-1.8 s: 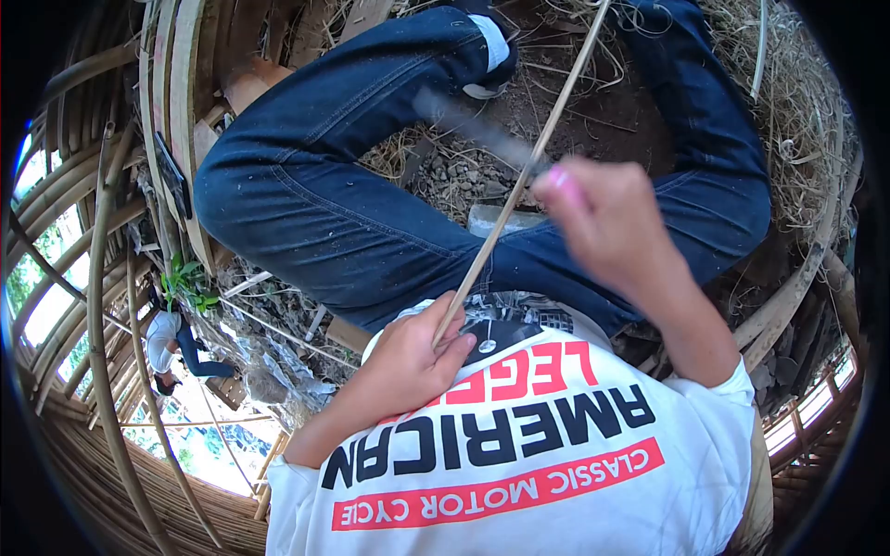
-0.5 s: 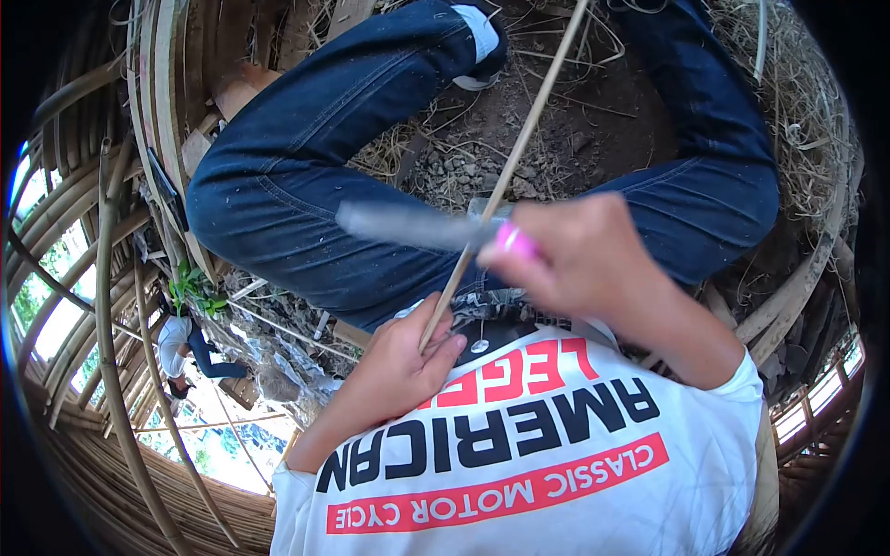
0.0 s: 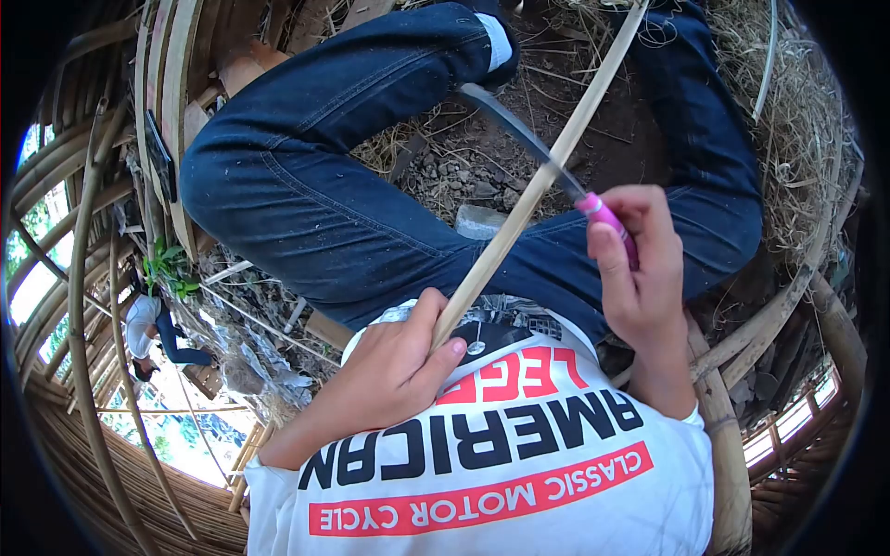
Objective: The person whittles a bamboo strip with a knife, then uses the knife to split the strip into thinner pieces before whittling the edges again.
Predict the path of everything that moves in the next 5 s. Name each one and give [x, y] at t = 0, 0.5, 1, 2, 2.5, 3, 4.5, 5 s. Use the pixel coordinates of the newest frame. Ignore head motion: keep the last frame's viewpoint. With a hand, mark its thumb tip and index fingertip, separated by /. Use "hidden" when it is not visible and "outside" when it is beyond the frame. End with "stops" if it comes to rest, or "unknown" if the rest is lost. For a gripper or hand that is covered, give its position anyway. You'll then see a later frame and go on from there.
long bamboo strip: [549, 170] [556, 168] [545, 172] [539, 175] [524, 186] [528, 187] [525, 187] [526, 173]
knife with pink handle: [559, 172] [607, 141] [527, 234] [496, 254] [462, 285] [479, 286] [542, 174] [497, 227]
left hand: [458, 338]/[440, 323] [444, 358]/[437, 324] [438, 351]/[434, 316] [438, 351]/[431, 324] [437, 335]/[431, 303] [462, 338]/[438, 330] [460, 342]/[428, 329] [456, 344]/[426, 328]
right hand: [596, 215]/[604, 197] [646, 178]/[635, 146] [576, 245]/[572, 224] [534, 271]/[530, 254] [505, 303]/[495, 283] [507, 315]/[524, 295] [546, 202]/[583, 208] [516, 240]/[554, 235]

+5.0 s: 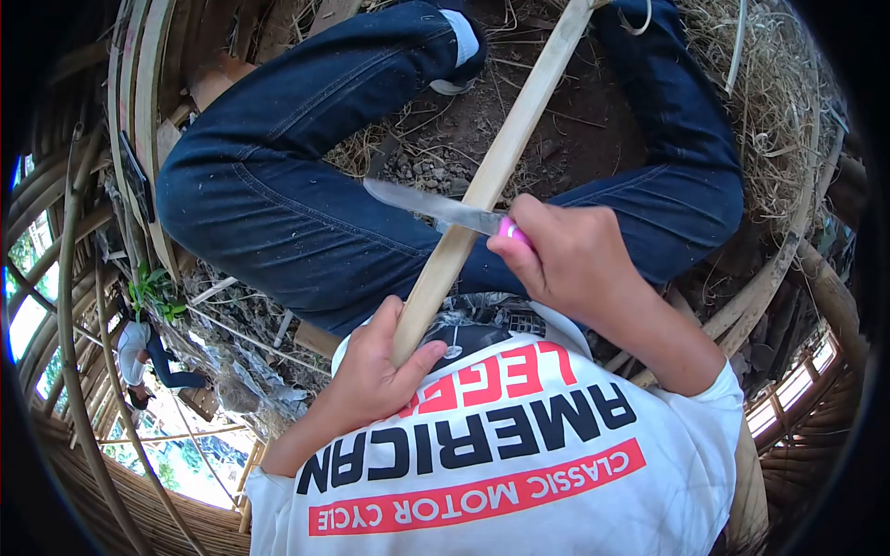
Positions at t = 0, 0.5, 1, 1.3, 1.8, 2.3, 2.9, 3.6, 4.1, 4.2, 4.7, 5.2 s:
long bamboo strip: [499, 163] [502, 139] [509, 117] [512, 122] [501, 121] [510, 112] [516, 109] [517, 128] [480, 148] [500, 141] [505, 137] [492, 148]
knife with pink handle: [473, 218] [560, 76] [536, 94] [587, 33] [465, 219] [504, 161] [515, 162] [481, 235] [529, 148] [498, 182] [516, 165] [423, 308]
left hand: [443, 341]/[411, 327] [427, 333]/[406, 323] [425, 333]/[411, 319] [428, 333]/[410, 317] [414, 336]/[429, 337] [417, 330]/[420, 331] [416, 323]/[425, 335] [425, 326]/[435, 343] [412, 327]/[419, 344] [419, 322]/[426, 340] [416, 338]/[435, 327] [395, 358]/[413, 350]
right hand: [494, 230]/[532, 222] [570, 98]/[594, 111] [552, 113]/[581, 121] [603, 52]/[617, 71] [481, 247]/[513, 245] [515, 188]/[554, 195] [527, 190]/[558, 201] [487, 252]/[524, 249] [532, 170]/[563, 179] [501, 210]/[542, 210] [529, 190]/[554, 208] [443, 340]/[471, 328]

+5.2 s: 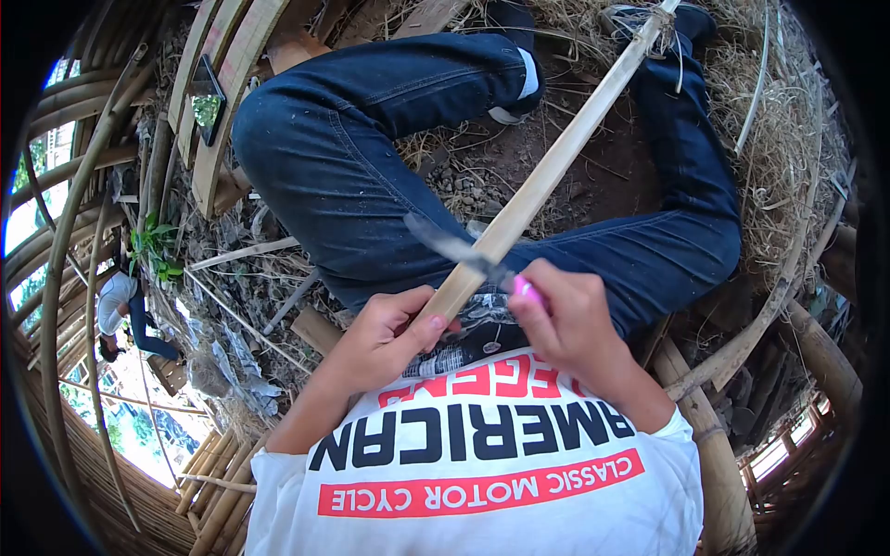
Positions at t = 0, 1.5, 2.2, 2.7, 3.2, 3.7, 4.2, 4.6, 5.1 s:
long bamboo strip: [565, 150] [568, 177] [564, 168] [564, 172] [550, 169] [550, 164] [545, 171] [554, 170] [568, 139]
knife with pink handle: [487, 267] [480, 289] [585, 216] [480, 282] [567, 179] [511, 226] [533, 195] [504, 235] [503, 218]
left hand: [446, 315]/[457, 317] [465, 317]/[471, 323] [458, 313]/[463, 325] [470, 308]/[472, 297] [460, 309]/[453, 311] [466, 299]/[461, 300] [466, 302]/[458, 302] [464, 307]/[454, 307] [456, 306]/[446, 310]
right hand: [502, 296]/[524, 294] [489, 315]/[522, 308] [597, 232]/[610, 252] [487, 307]/[520, 303] [562, 210]/[584, 226] [518, 244]/[544, 251] [531, 226]/[555, 235] [517, 252]/[540, 263] [527, 237]/[543, 245]

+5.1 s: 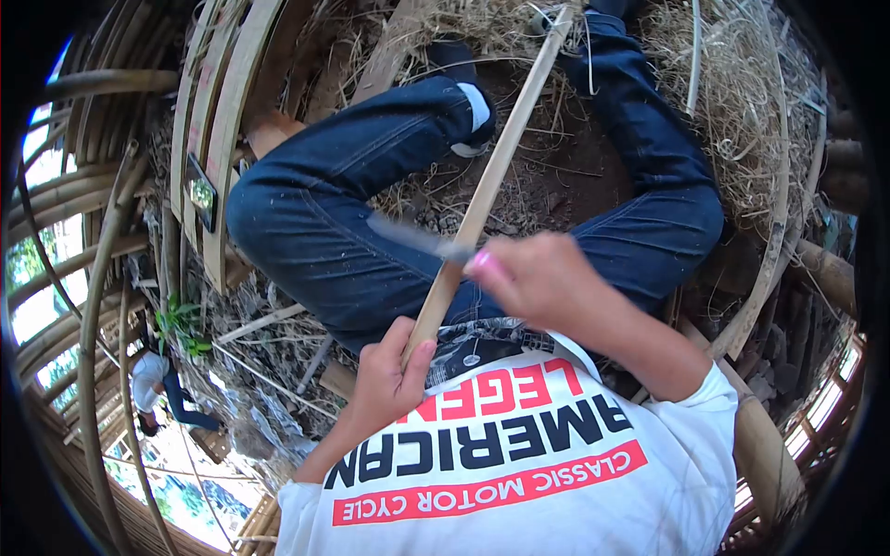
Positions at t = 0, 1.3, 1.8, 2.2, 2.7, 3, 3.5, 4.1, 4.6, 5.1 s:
long bamboo strip: [498, 164] [506, 68] [506, 76] [501, 84] [485, 85] [499, 88] [508, 91] [513, 75] [521, 60] [519, 56]
knife with pink handle: [451, 252] [421, 213] [427, 232] [436, 223] [478, 175] [441, 196] [522, 84] [465, 147] [502, 109] [566, 19]
left hand: [429, 336]/[424, 340] [410, 251]/[386, 254] [418, 250]/[402, 249] [413, 254]/[396, 246] [392, 261]/[373, 267] [408, 266]/[387, 274] [411, 278]/[394, 285] [426, 279]/[415, 291] [419, 278]/[413, 295] [416, 292]/[414, 310]
right hand: [470, 264]/[497, 266] [444, 223]/[462, 221] [443, 244]/[472, 239] [447, 236]/[480, 230] [486, 191]/[517, 198] [451, 213]/[485, 213] [529, 97]/[543, 122] [483, 157]/[506, 168] [520, 124]/[543, 129] [579, 30]/[600, 43]

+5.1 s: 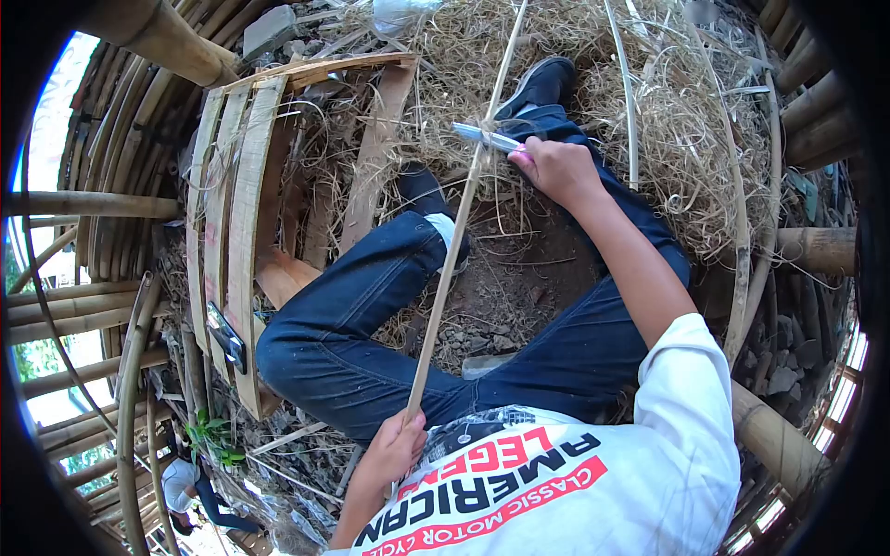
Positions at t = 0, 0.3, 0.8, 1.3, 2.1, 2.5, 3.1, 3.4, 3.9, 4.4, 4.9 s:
long bamboo strip: [467, 197] [465, 197] [467, 188] [466, 188] [468, 178] [463, 172] [477, 177] [481, 177] [483, 175] [480, 194] [475, 195]
knife with pink handle: [502, 142] [502, 136] [488, 132] [488, 135] [487, 134] [479, 130] [486, 134] [495, 140] [484, 224] [487, 236] [487, 219]
left hand: [422, 413]/[422, 427] [421, 412]/[421, 426] [417, 407]/[417, 425] [417, 407]/[416, 423] [417, 405]/[417, 421] [412, 404]/[412, 421] [430, 404]/[427, 426] [427, 402]/[425, 423] [428, 386]/[435, 410] [437, 396]/[448, 414] [434, 397]/[448, 407]
right hand: [514, 151]/[536, 155] [511, 143]/[534, 148] [501, 135]/[510, 169] [502, 139]/[522, 155] [500, 140]/[517, 153] [490, 139]/[513, 153] [501, 143]/[512, 162] [505, 139]/[509, 166] [492, 232]/[499, 241] [506, 240]/[506, 242] [502, 221]/[505, 217]

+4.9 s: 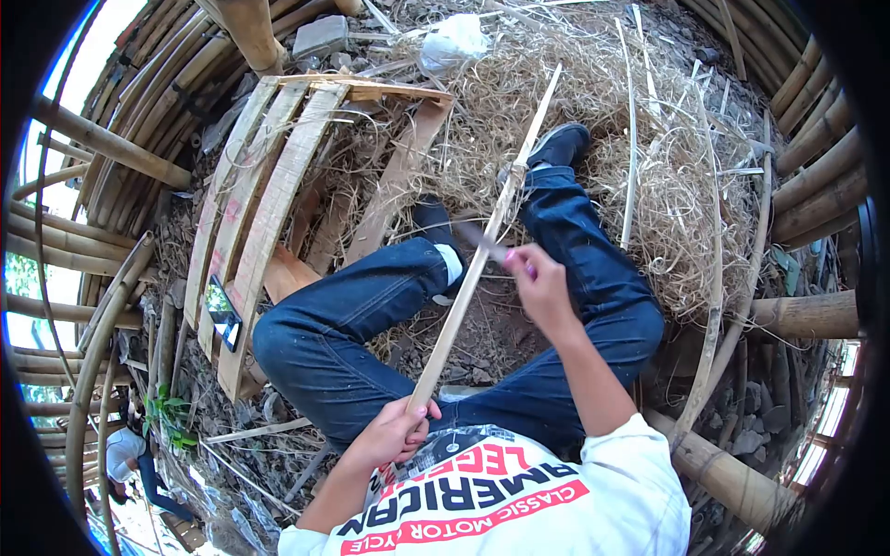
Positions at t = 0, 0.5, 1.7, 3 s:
knife with pink handle: [498, 252] [475, 265] [452, 310] [453, 343]
left hand: [425, 401]/[435, 413] [415, 404]/[425, 412] [409, 386]/[419, 393] [431, 426]/[423, 427]
right hand: [511, 255]/[513, 253] [496, 265]/[496, 269] [460, 324]/[464, 319] [457, 359]/[475, 357]

